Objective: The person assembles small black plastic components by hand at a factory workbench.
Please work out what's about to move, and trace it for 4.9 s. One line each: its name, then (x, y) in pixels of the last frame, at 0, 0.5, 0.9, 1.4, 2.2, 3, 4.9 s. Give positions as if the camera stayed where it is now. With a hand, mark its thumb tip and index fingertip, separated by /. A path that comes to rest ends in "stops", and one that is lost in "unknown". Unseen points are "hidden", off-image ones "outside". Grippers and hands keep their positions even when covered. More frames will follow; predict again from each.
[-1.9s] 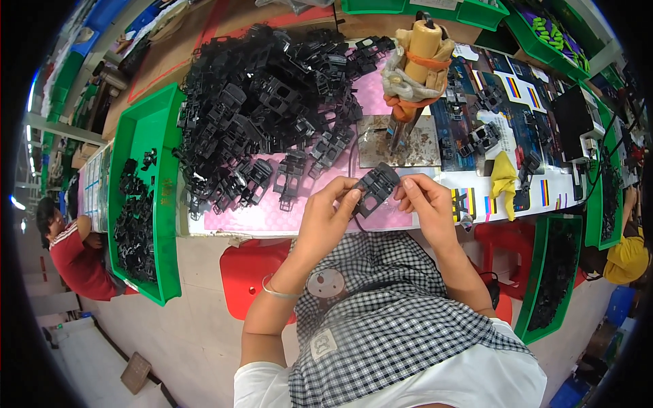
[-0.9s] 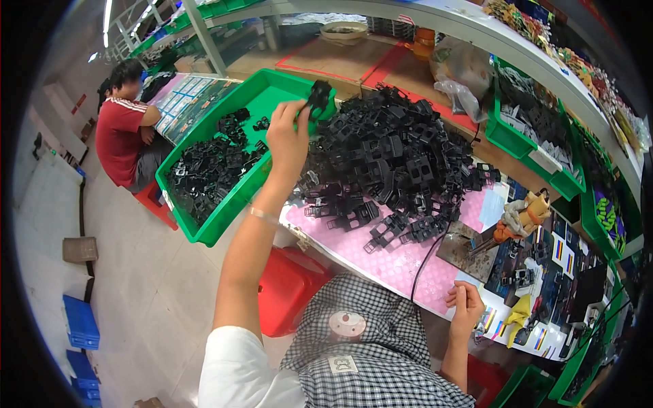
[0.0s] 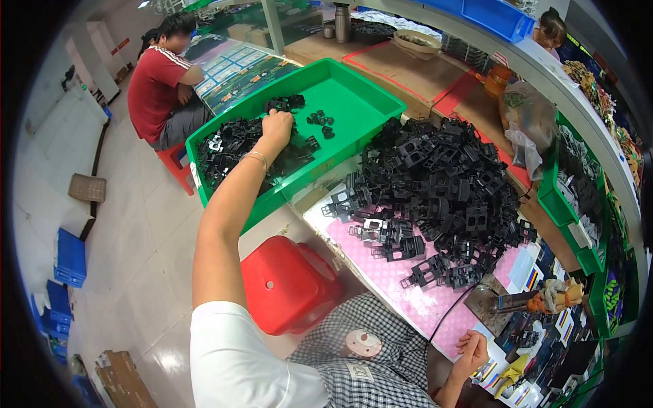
black plastic toy car frame: (279, 106) (346, 146) (437, 297) (451, 332) (466, 318) (468, 316) (472, 318)
left hand: (284, 125)/(284, 123) (331, 148)/(338, 151) (418, 298)/(427, 299) (440, 331)/(445, 307) (466, 313)/(469, 305) stops
right hand: (476, 335)/(468, 333) (476, 337)/(463, 339) (462, 336)/(472, 318) (467, 339)/(470, 332) (480, 323)/(477, 315) (481, 320)/(478, 313) unknown

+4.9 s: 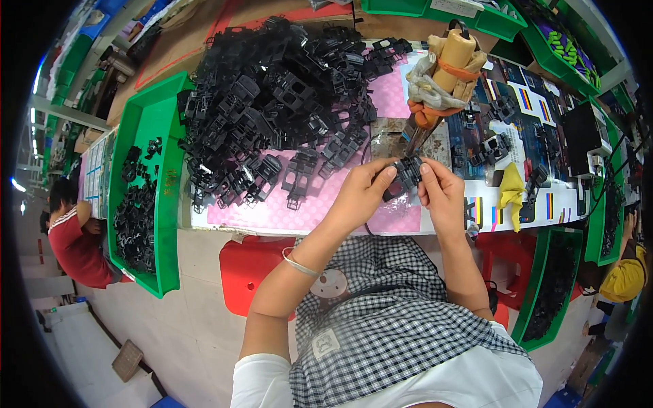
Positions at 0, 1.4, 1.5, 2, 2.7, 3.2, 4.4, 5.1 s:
black plastic toy car frame: (404, 175) (372, 207) (369, 200) (381, 186) (387, 176) stops
left hand: (393, 172)/(398, 165) (376, 210)/(371, 195) (375, 204)/(371, 188) (386, 183)/(380, 176) (393, 170)/(386, 165) stops

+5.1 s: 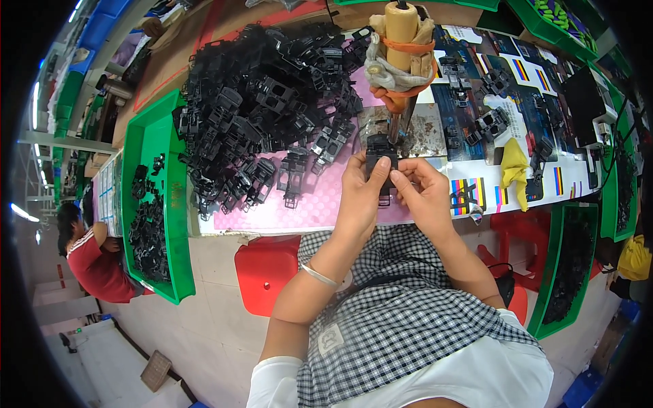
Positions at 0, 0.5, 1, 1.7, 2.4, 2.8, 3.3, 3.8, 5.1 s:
black plastic toy car frame: (382, 163) (380, 163) (379, 162) (381, 160) (370, 187) (384, 190) (387, 204) (377, 210) (378, 172)
yellow cloth: (514, 166) (514, 166) (514, 166) (514, 166) (514, 166) (509, 170) (408, 209) (395, 217) (513, 160)
left hand: (387, 157)/(381, 153) (386, 157)/(379, 151) (384, 156)/(377, 151) (386, 154)/(378, 149) (378, 189)/(369, 176) (391, 196)/(379, 181) (398, 216)/(385, 195) (384, 224)/(370, 202) (374, 164)/(375, 161)

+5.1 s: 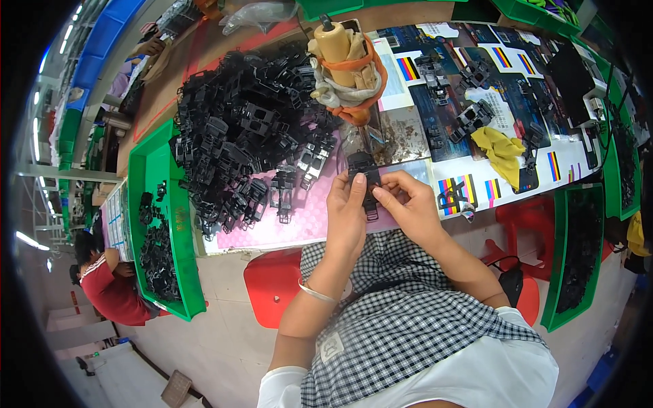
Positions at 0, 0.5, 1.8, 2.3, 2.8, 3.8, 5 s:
black plastic toy car frame: (364, 181) (365, 174) (364, 174) (352, 191) (361, 199) (377, 177) (376, 171)
left hand: (358, 174)/(361, 170) (360, 166)/(361, 162) (357, 167)/(362, 164) (347, 191)/(347, 181) (358, 201)/(356, 187) (373, 178)/(370, 170) (370, 170)/(368, 164)
right hand: (376, 192)/(379, 184) (378, 185)/(379, 176) (377, 184)/(378, 176) (368, 207)/(371, 197) (384, 205)/(383, 199) (398, 165)/(393, 169) (396, 160)/(390, 162)

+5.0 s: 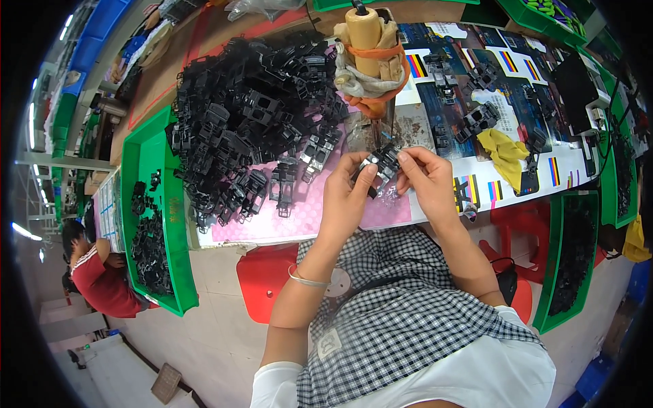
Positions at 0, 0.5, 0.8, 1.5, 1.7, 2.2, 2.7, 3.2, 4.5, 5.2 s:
black plastic toy car frame: (380, 167) (371, 179) (370, 186) (154, 162) (171, 143) hidden hidden hidden hidden hidden
black plastic toy car frame: hidden hidden hidden hidden hidden hidden (137, 189) (222, 173) (376, 180) (381, 172)
left hand: (374, 167)/(372, 160) (365, 182)/(362, 172) (364, 192)/(361, 182) (170, 169)/(160, 170) (186, 148)/(171, 147) (150, 173)/(134, 177) (136, 192)/(135, 189) (213, 193)/(213, 183) (366, 178)/(370, 170) (370, 169)/(374, 162)
right hand: (401, 157)/(394, 159) (397, 168)/(387, 169) (405, 179)/(394, 174) (435, 170)/(428, 166) (436, 166)/(430, 162) (438, 159)/(433, 157) (444, 168)/(440, 164) (435, 180)/(430, 174) (397, 167)/(389, 173) (400, 161)/(393, 166)

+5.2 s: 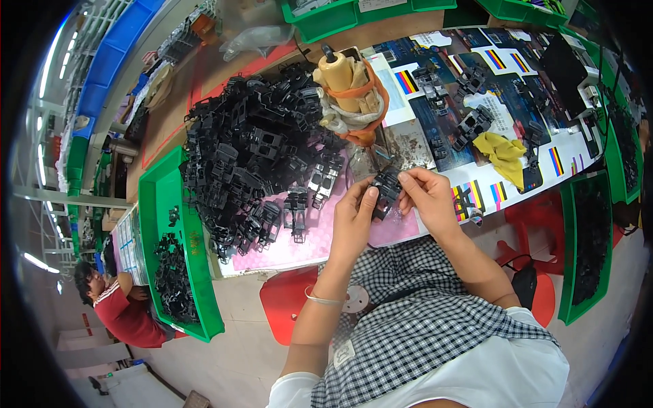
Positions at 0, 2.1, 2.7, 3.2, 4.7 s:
right hand: (402, 177)/(397, 183) (402, 173)/(397, 180) (401, 173)/(396, 181) (400, 174)/(395, 182) (395, 200)/(392, 199)

